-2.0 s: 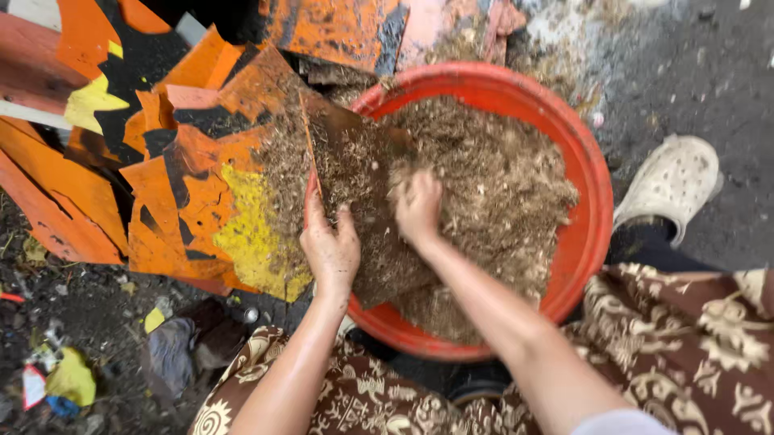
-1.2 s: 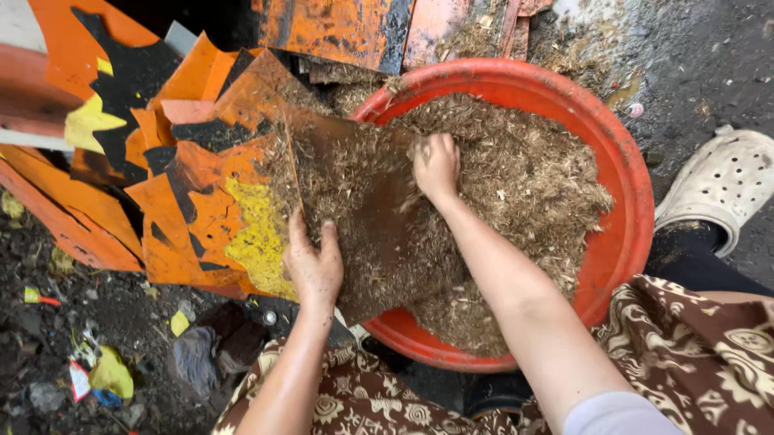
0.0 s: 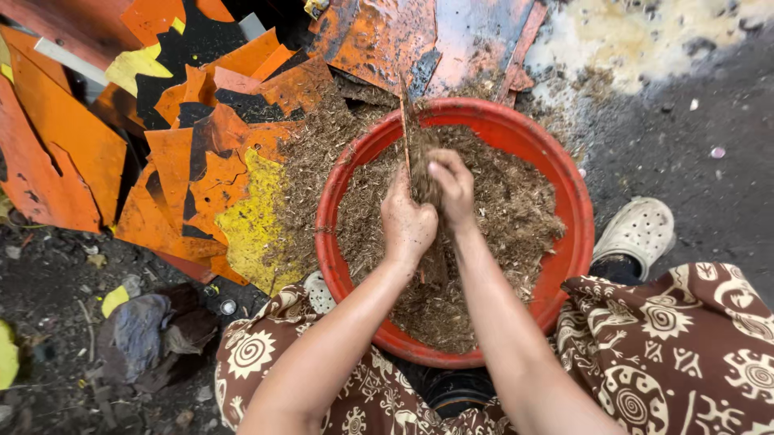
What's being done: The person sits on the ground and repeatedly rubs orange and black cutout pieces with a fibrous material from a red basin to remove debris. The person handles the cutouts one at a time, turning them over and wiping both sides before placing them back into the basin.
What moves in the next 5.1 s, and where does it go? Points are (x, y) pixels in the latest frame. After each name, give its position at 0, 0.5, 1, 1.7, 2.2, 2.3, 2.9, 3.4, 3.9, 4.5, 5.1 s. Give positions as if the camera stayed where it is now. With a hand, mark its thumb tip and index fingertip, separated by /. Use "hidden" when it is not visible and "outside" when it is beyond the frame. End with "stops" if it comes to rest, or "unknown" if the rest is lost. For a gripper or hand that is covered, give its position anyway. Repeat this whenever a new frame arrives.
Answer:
dark-stained orange rectangular sheet: (417, 175) (415, 183) (400, 170) (378, 179) (381, 176) (381, 168) (392, 174) (390, 173) (396, 180) (395, 167) (396, 173)
handful of brown fibrous sawdust: (429, 178) (427, 151) (397, 199) (418, 237) (436, 185) (447, 152) (461, 150) (460, 125) (454, 127) (476, 123) (482, 133)
left hand: (420, 208)/(411, 162) (405, 247)/(398, 192) (362, 185)/(359, 176) (338, 188)/(320, 182) (370, 226)/(313, 187) (372, 224)/(315, 184) (375, 222)/(320, 182) stops
right hand: (431, 165)/(427, 161) (423, 153)/(425, 156) (400, 213)/(401, 215) (414, 237)/(414, 234) (440, 197)/(436, 194) (448, 167)/(448, 163) (455, 161)/(455, 157) (445, 139)/(444, 131) (442, 134)/(442, 132) (467, 140)/(471, 134) (470, 137)/(473, 133)

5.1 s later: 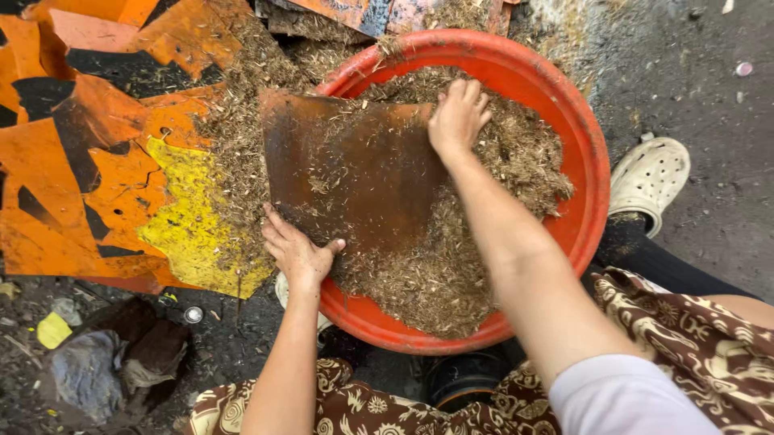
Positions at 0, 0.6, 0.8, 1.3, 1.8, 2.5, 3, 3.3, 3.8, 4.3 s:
dark-stained orange rectangular sheet: (353, 173) (346, 173) (359, 167) (357, 173) (351, 168) (354, 162) (362, 187) (357, 186) (395, 180) (440, 234)
handful of brown fibrous sawdust: (457, 94) (383, 108) (335, 210) (402, 213) (426, 117) (343, 194) (482, 198) hidden hidden hidden
left hand: (342, 238)/(259, 204) (337, 239)/(258, 202) (334, 241)/(259, 199) (343, 237)/(261, 200) (343, 239)/(260, 205) (342, 243)/(262, 206) (344, 253)/(265, 218) (335, 252)/(269, 252) (330, 231)/(317, 216) (395, 240)/(389, 202)
right hand: (442, 102)/(445, 94) (390, 108)/(384, 113) (339, 212)/(330, 203) (405, 207)/(400, 197) (426, 134)/(427, 119) (357, 208)/(354, 194) (468, 217)/(466, 195) (451, 217)/(476, 185) (469, 217)/(481, 196) (516, 204)/(529, 158)

